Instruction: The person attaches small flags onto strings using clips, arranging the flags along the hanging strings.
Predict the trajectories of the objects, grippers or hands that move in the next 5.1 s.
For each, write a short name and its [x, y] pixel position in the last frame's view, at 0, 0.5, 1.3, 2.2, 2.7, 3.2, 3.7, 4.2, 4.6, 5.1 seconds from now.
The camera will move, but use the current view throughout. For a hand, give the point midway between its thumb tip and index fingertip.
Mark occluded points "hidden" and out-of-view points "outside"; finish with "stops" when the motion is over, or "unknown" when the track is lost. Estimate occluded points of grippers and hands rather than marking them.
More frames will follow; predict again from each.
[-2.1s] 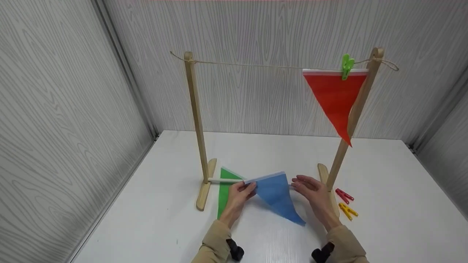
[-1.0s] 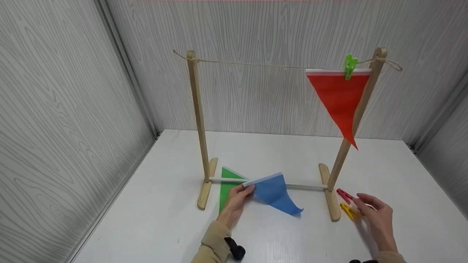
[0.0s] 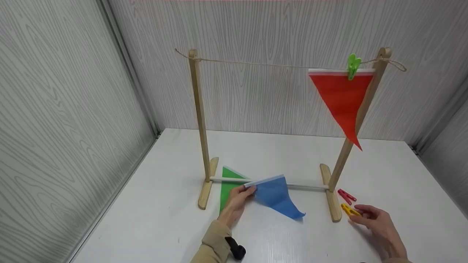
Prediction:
blue triangular flag: [275, 194] [275, 195] [275, 195] [276, 195] [278, 191] [272, 179] [269, 167] [267, 157] [267, 148] [269, 138]
yellow clothespin: [350, 211] [350, 211] [350, 211] [352, 198] [355, 191] [353, 176] [354, 166] [351, 156] [351, 144] [349, 121]
left hand: [253, 183] [254, 183] [254, 183] [254, 182] [254, 178] [250, 166] [245, 155] [243, 142] [241, 130] [243, 119]
right hand: [349, 206] [347, 209] [350, 209] [352, 195] [354, 180] [360, 171] [362, 162] [360, 151] [361, 138] [358, 114]

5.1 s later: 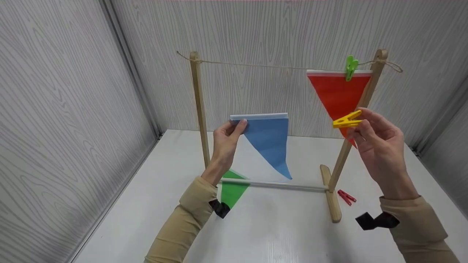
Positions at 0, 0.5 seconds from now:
blue triangular flag: [268, 138] [272, 128]
yellow clothespin: [347, 121] [335, 98]
left hand: [244, 119] [246, 107]
right hand: [356, 114] [344, 89]

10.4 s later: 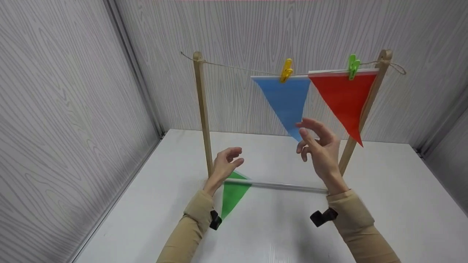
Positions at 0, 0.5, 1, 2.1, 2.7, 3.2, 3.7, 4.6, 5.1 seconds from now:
green triangular flag: [234, 191] [234, 191] [235, 191] [246, 198] [256, 203] [258, 206] [258, 207] [261, 214] [262, 211]
left hand: [240, 151] [235, 175] [237, 187] [240, 195] [252, 199] [254, 201] [256, 201] [254, 190] [249, 185]
right hand: [297, 124] [288, 161] [283, 178] [275, 187] [271, 191] [269, 192] [267, 194] [270, 192] [271, 188]

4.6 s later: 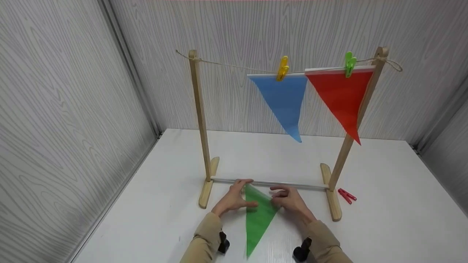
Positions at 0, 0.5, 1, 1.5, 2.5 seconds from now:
green triangular flag: [260, 213] [261, 210] [266, 207] [267, 203] [262, 199]
left hand: [252, 189] [247, 183] [252, 187] [250, 185] [245, 181]
right hand: [268, 191] [269, 187] [271, 183] [275, 181] [331, 180]

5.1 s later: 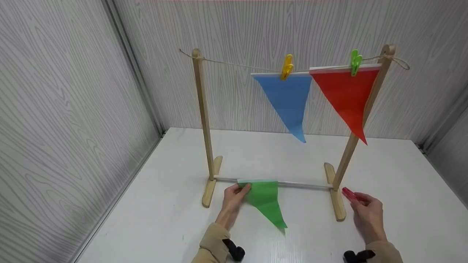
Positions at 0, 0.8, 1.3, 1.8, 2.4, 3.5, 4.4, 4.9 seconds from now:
green triangular flag: [265, 199] [266, 198] [265, 198] [265, 198] [261, 194] [249, 170] [242, 154] [234, 138]
red clothespin: [350, 194] [353, 190] [353, 190] [352, 186] [345, 182] [323, 164] [304, 138] [289, 111]
left hand: [248, 181] [248, 181] [248, 181] [248, 180] [242, 176] [229, 151] [219, 134] [208, 118]
right hand: [351, 195] [352, 191] [355, 184] [356, 178] [352, 175] [333, 160] [314, 133] [298, 104]

